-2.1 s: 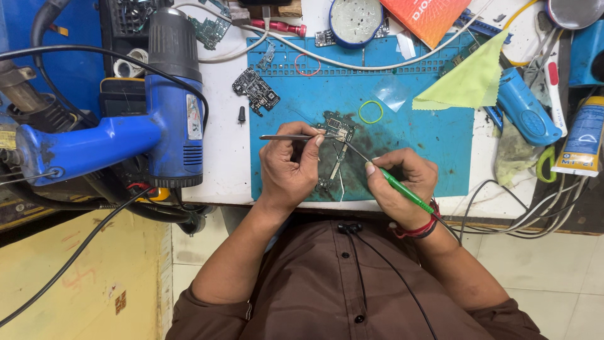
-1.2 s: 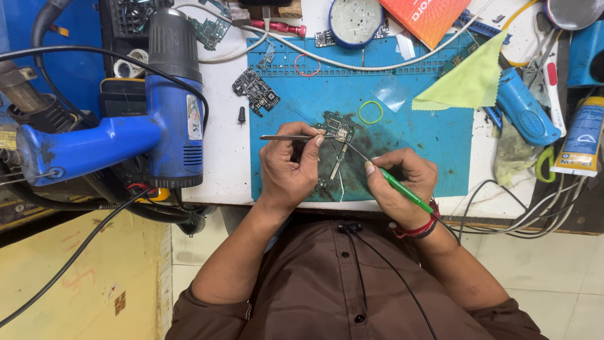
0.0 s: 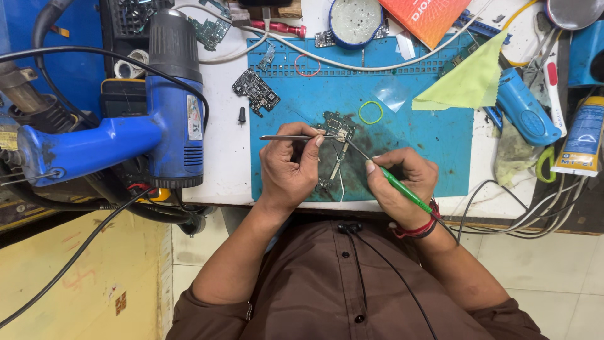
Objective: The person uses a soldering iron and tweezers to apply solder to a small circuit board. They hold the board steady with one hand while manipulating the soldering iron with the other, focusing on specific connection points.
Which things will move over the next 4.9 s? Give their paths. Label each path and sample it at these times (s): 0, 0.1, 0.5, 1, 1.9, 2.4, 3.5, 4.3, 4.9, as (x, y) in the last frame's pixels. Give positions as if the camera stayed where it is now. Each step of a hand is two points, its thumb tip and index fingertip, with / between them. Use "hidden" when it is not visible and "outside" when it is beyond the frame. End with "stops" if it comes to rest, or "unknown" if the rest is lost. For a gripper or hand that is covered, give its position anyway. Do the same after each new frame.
green soldering iron: (396, 184) (396, 183) (396, 183) (396, 182) (396, 181) (396, 180) (398, 177) (398, 177) (380, 165)
metal tweezers: (295, 138) (295, 138) (296, 138) (296, 138) (296, 138) (295, 138) (295, 138) (296, 138) (282, 134)
left hand: (320, 135)/(315, 132) (320, 135)/(316, 132) (320, 136)/(316, 132) (320, 136)/(315, 133) (320, 135)/(316, 132) (319, 136)/(315, 133) (320, 135)/(315, 132) (320, 135)/(316, 132) (307, 132)/(299, 125)
right hand: (371, 163)/(378, 161) (372, 161)/(379, 162) (372, 161)/(379, 161) (372, 161)/(380, 160) (373, 159)/(379, 158) (373, 158)/(379, 157) (376, 157)/(383, 154) (376, 157)/(384, 154) (354, 150)/(361, 124)

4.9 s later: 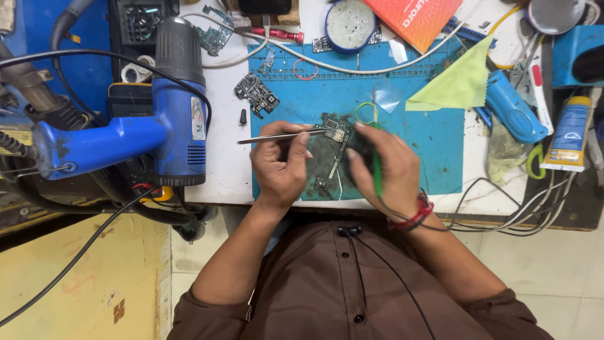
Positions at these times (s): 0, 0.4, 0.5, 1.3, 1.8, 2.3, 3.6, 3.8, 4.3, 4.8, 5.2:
green soldering iron: (377, 165) (361, 133) (369, 142) (394, 183) (395, 184) (395, 184) (392, 186) stops
metal tweezers: (281, 137) (267, 135) (273, 134) (302, 146) stops
left hand: (305, 135)/(298, 127) (288, 133)/(278, 124) (293, 131)/(283, 122) (321, 141)/(316, 138) stops
right hand: (351, 151)/(358, 126) (330, 130)/(350, 106) (343, 127)/(360, 107) (371, 167)/(378, 166) (371, 167)/(378, 168) (372, 167)/(379, 168) (368, 168)/(376, 169) stops

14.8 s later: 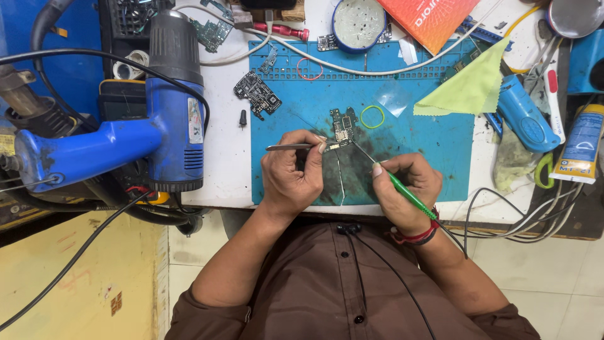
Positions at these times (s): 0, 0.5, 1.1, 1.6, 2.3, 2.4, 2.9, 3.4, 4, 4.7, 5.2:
green soldering iron: (400, 187) (400, 187) (401, 187) (399, 187) (403, 189) (402, 188) (399, 188) (400, 187) (353, 152) (384, 159) (388, 160)
metal tweezers: (301, 146) (301, 146) (301, 146) (301, 147) (300, 147) (304, 150) (307, 151) (305, 150) (274, 156) (283, 136) (288, 138)
small circuit board with long thin arm: (342, 132) (342, 132) (342, 132) (342, 132) (342, 132) (342, 132) (342, 132) (342, 132) (331, 140) (341, 134) (340, 137)
left hand: (322, 142)/(317, 141) (322, 142)/(317, 140) (322, 142)/(318, 141) (322, 142)/(318, 141) (322, 143)/(317, 140) (326, 145)/(319, 142) (328, 147)/(322, 144) (326, 146)/(321, 142) (296, 152)/(288, 146) (304, 134)/(297, 128) (311, 136)/(303, 130)
right hand: (378, 166)/(386, 167) (379, 166)/(387, 167) (379, 166)/(387, 167) (377, 166)/(387, 168) (381, 168)/(389, 169) (381, 168)/(389, 168) (378, 167)/(387, 169) (378, 166)/(387, 167) (344, 157)/(340, 123) (359, 142)/(366, 123) (364, 149)/(379, 117)

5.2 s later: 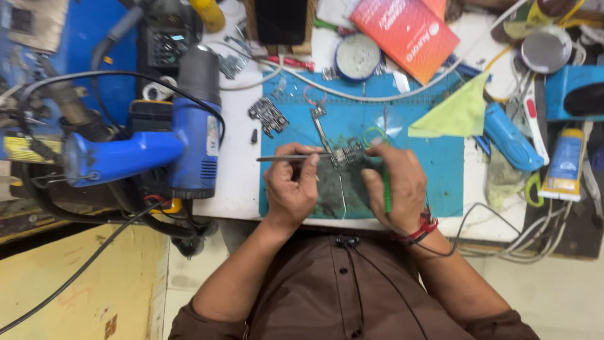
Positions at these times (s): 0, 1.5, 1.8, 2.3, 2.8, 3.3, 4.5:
green soldering iron: (387, 179) (390, 206) stops
metal tweezers: (293, 158) (299, 166) stops
right hand: (364, 169)/(377, 139) (369, 190)/(374, 188) stops

